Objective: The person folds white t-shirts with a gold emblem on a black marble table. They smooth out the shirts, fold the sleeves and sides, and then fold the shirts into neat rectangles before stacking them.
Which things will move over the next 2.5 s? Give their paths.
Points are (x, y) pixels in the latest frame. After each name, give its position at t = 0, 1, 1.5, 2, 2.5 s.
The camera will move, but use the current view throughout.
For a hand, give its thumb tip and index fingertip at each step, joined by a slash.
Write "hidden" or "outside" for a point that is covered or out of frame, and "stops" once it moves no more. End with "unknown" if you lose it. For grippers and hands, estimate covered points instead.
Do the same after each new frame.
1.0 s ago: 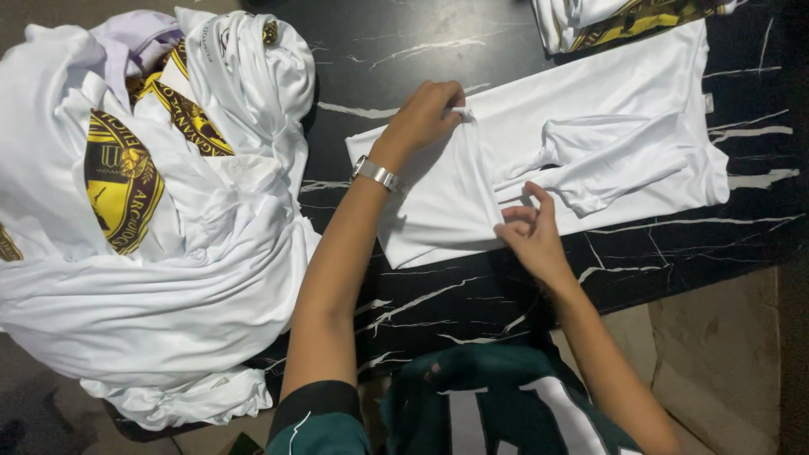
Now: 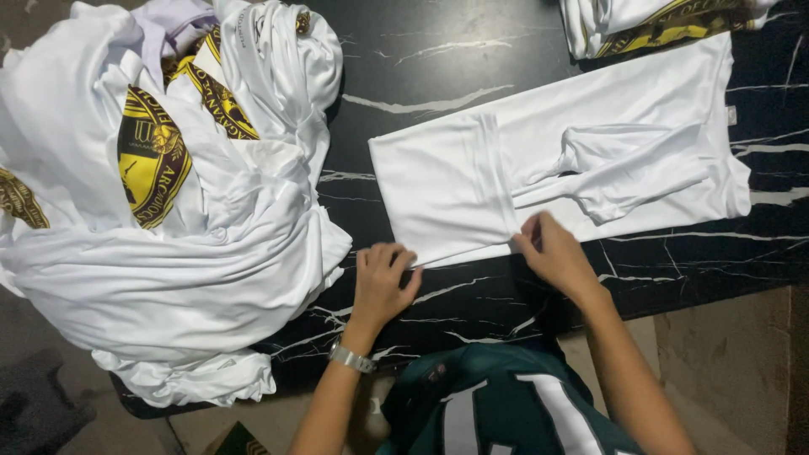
white t-shirt with gold emblem: (569, 164) (565, 162) (575, 163) (513, 170) (546, 179)
left hand: (417, 265)/(413, 252) (398, 169)/(364, 168) (385, 143)/(370, 139) (333, 154)/(331, 150) (470, 100)/(465, 88)
right hand: (514, 234)/(528, 227) (457, 186)/(473, 143) (402, 281)/(398, 253) (374, 290)/(362, 271) (530, 267)/(539, 260)

